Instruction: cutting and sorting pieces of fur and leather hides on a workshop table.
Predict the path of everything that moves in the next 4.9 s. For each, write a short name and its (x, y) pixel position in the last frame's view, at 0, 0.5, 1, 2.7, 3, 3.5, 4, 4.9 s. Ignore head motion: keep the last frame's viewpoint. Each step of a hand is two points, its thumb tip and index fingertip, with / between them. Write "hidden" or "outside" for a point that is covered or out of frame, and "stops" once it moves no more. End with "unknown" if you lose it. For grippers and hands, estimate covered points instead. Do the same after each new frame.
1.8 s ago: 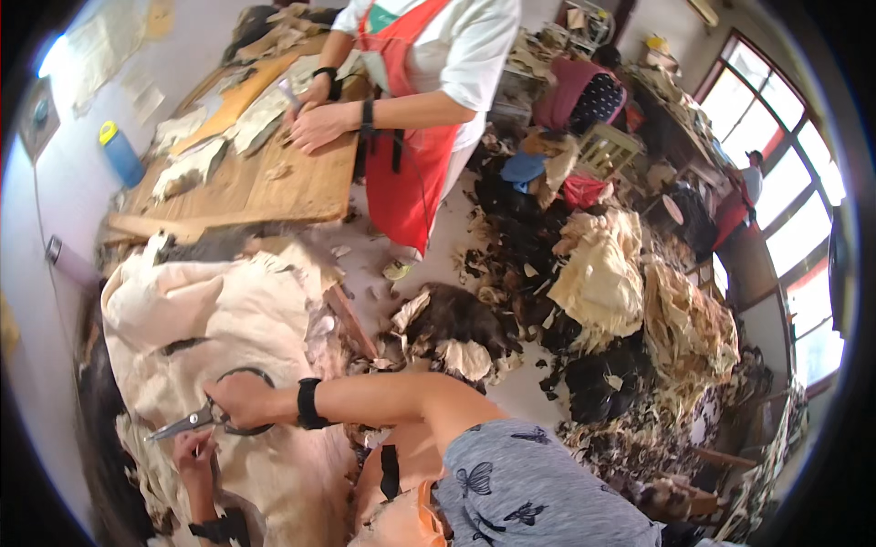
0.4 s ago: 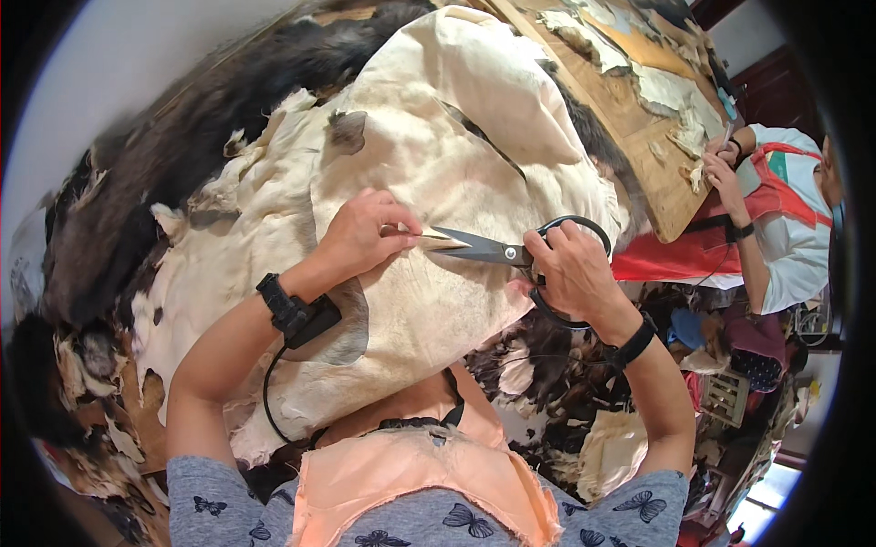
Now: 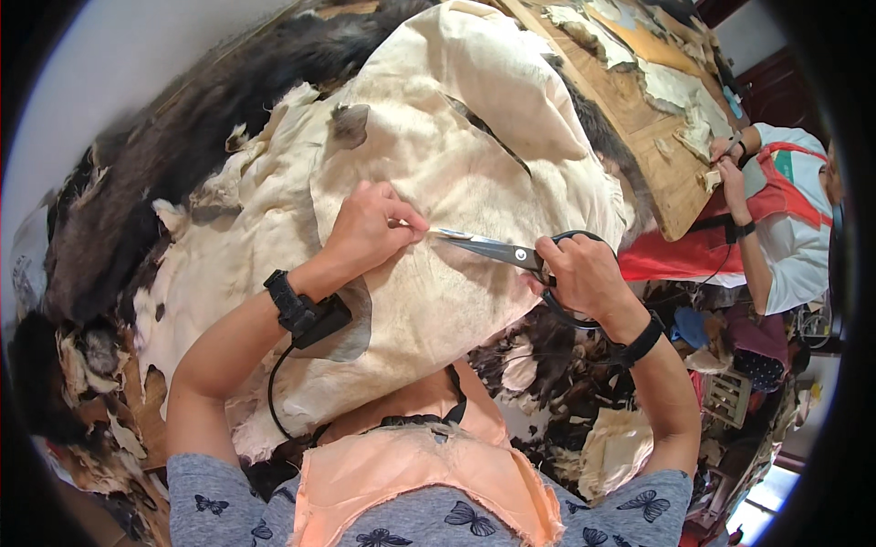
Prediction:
large black-handled scissors: (520, 256) (519, 255) (528, 259) (464, 236) (531, 251) (552, 289) (551, 293) (403, 270)
cream hide with gray-brown fur: (438, 208) (440, 209) (440, 208) (434, 203) (432, 204) (443, 213) (424, 210) (429, 223)
left hand: (417, 234)/(420, 227) (404, 231)/(403, 225) (404, 230)/(405, 226) (366, 224)/(356, 205) (360, 218)/(352, 204) (448, 218)/(448, 203) (354, 221)/(351, 218) (381, 294)/(383, 285)
right hand: (528, 279)/(550, 255) (528, 277)/(550, 256) (535, 284)/(558, 261) (474, 259)/(500, 242) (531, 274)/(557, 265) (546, 312)/(572, 301) (545, 312)/(567, 305) (407, 309)/(418, 270)

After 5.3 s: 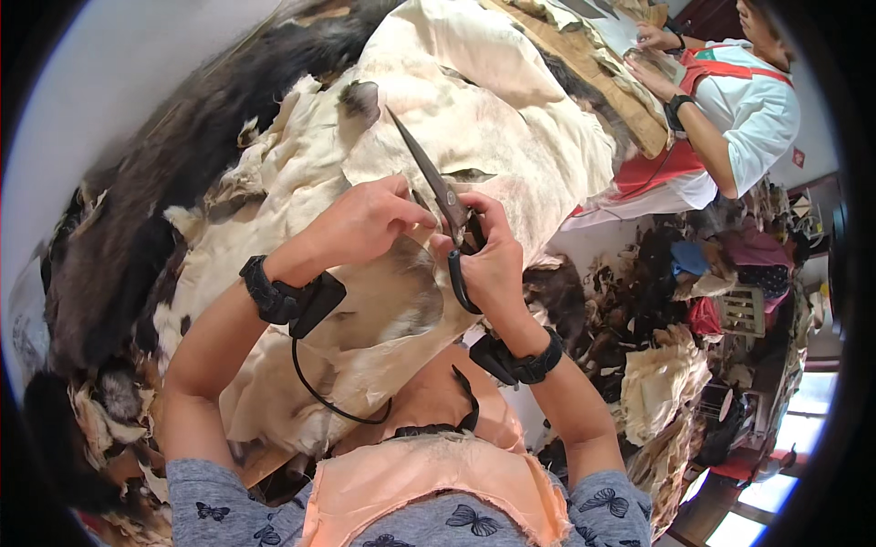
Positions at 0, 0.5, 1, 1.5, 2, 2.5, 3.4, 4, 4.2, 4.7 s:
large black-handled scissors: (453, 205) (446, 205) (469, 204) (468, 206) (467, 210) (501, 269) (501, 280) (467, 227) (463, 227) (516, 252)
left hand: (391, 224)/(424, 222) (391, 190)/(408, 195) (405, 190)/(422, 180) (416, 201)/(432, 184) (412, 197)/(415, 191) (404, 190)/(407, 184) (393, 183)/(404, 179) (396, 175)/(414, 163) (393, 174)/(411, 154) (385, 171)/(404, 153)
right hand: (434, 239)/(459, 203) (435, 238)/(467, 198) (455, 238)/(484, 202) (460, 244)/(485, 203) (460, 248)/(485, 205) (479, 309)/(521, 269) (486, 303)/(519, 299) (460, 264)/(504, 245) (452, 261)/(496, 249) (503, 269)/(534, 269)

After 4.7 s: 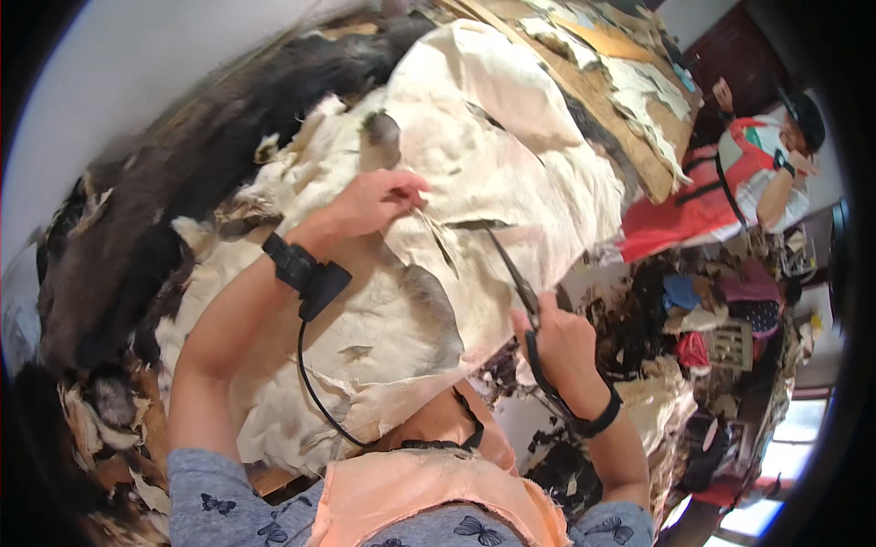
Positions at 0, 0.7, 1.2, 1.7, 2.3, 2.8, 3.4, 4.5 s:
large black-handled scissors: (528, 297) (568, 286) (594, 310) (605, 309) (606, 303) (587, 297) (580, 298) (544, 231)
cream hide with gray-brown fur: (465, 205) (480, 195) (484, 198) (560, 241) (286, 317) (246, 299) (240, 271) hidden
left hand: (409, 206)/(429, 189) (444, 381)/(412, 372) (478, 353)/(452, 356) (505, 371)/(528, 354) unknown
right hand: (516, 312)/(543, 314) (562, 303)/(576, 298) (587, 325)/(602, 319) (598, 325)/(608, 321) (598, 316)/(606, 306) (579, 312)/(584, 299) (568, 306)/(572, 289) (538, 252)/(543, 244)

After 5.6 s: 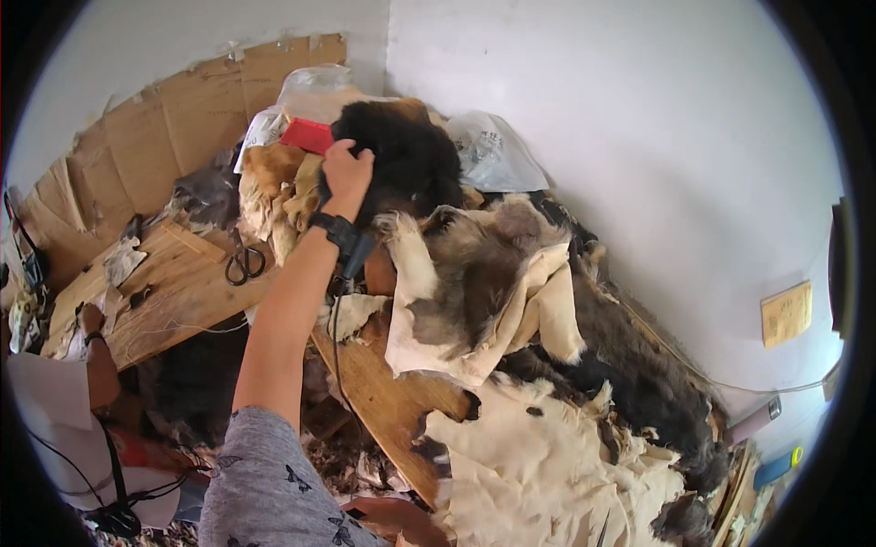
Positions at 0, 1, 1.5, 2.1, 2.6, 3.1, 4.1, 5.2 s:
large black-handled scissors: (602, 533) (602, 540) outside outside outside outside outside outside
black fur piece: (397, 157) (489, 231) (494, 260) (402, 140) (378, 157) (387, 170) stops
long dark pelt with cream underside: (630, 362) (630, 362) (630, 362) (630, 362) (630, 362) (630, 362) (648, 391) (678, 496)
left hand: (365, 151)/(350, 141) (539, 272)/(556, 269) (551, 317)/(559, 301) (345, 113)/(329, 107) (353, 197)/(352, 175) (492, 245)/(493, 231) (691, 391)/(694, 374) (711, 468)/(701, 460)

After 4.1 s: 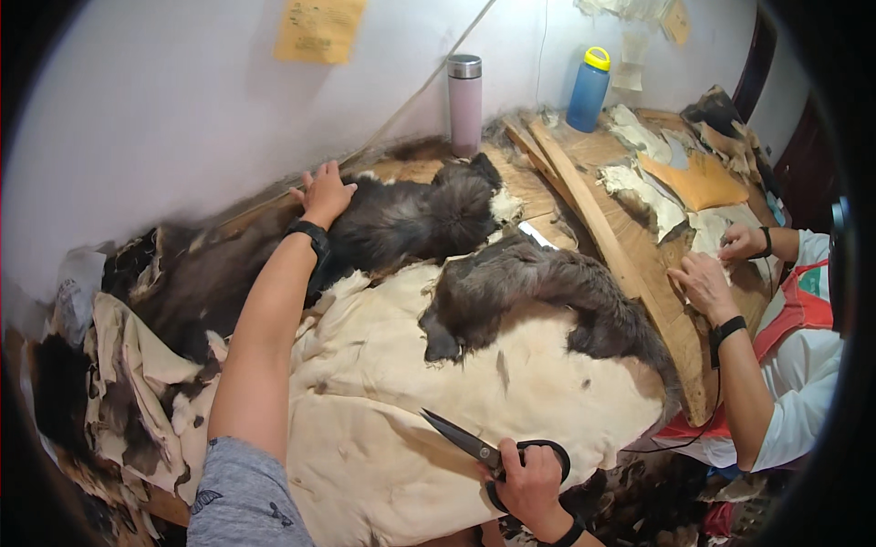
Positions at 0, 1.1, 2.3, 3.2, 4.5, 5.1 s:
large black-handled scissors: (486, 454) (520, 464) hidden hidden outside (455, 494)
long dark pelt with cream underside: (322, 239) (331, 353) (476, 424) (511, 448) (295, 479) (278, 489)
left hand: (347, 187)/(334, 173) (175, 394)/(167, 395) (301, 465)/(311, 426) (357, 466)/(365, 434) (275, 522)/(273, 509) (270, 520)/(248, 498)
right hand: (488, 467)/(507, 449) (504, 467)/(531, 453) (374, 331)/(382, 316) (419, 475)/(414, 465) (481, 543)/(467, 541) (468, 514)/(470, 500)

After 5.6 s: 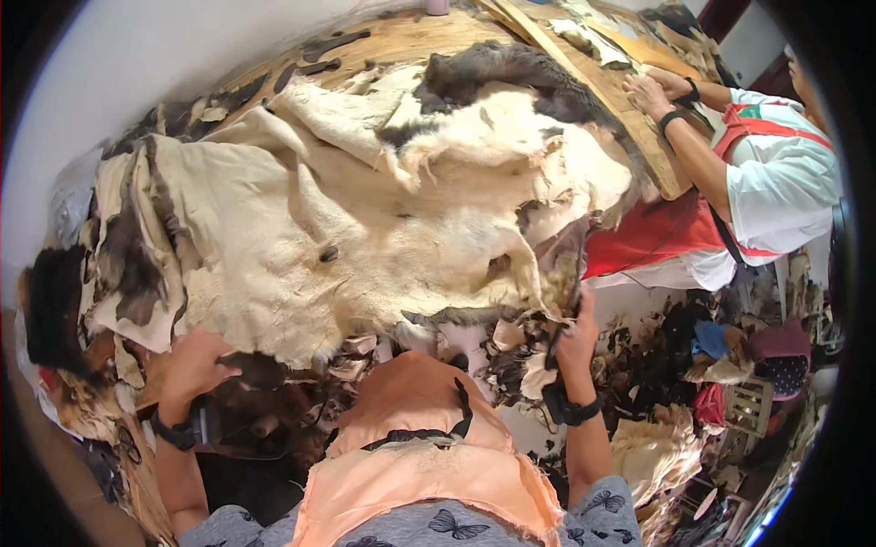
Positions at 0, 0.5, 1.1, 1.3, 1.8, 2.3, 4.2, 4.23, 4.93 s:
large black-handled scissors: (561, 328) (466, 262) (501, 167) (515, 187) (473, 166) (493, 180) (362, 229) (361, 230) (416, 209)
long dark pelt with cream underside: (370, 239) (319, 232) (320, 214) (324, 209) (333, 211) (319, 206) (280, 230) (280, 231) (300, 223)
left hand: (237, 374)/(231, 358) (317, 298)/(315, 282) (344, 256)/(345, 247) (362, 249)/(360, 247) (374, 250)/(355, 256) (360, 250)/(344, 259) (349, 279)/(338, 251) (348, 279)/(337, 252) (351, 271)/(340, 258)
right hand: (555, 309)/(576, 290) (469, 283)/(491, 265) (493, 185)/(522, 181) (515, 210)/(536, 197) (500, 180)/(495, 168) (512, 192)/(507, 177) (392, 244)/(372, 204) (390, 245)/(370, 206) (432, 222)/(420, 191)

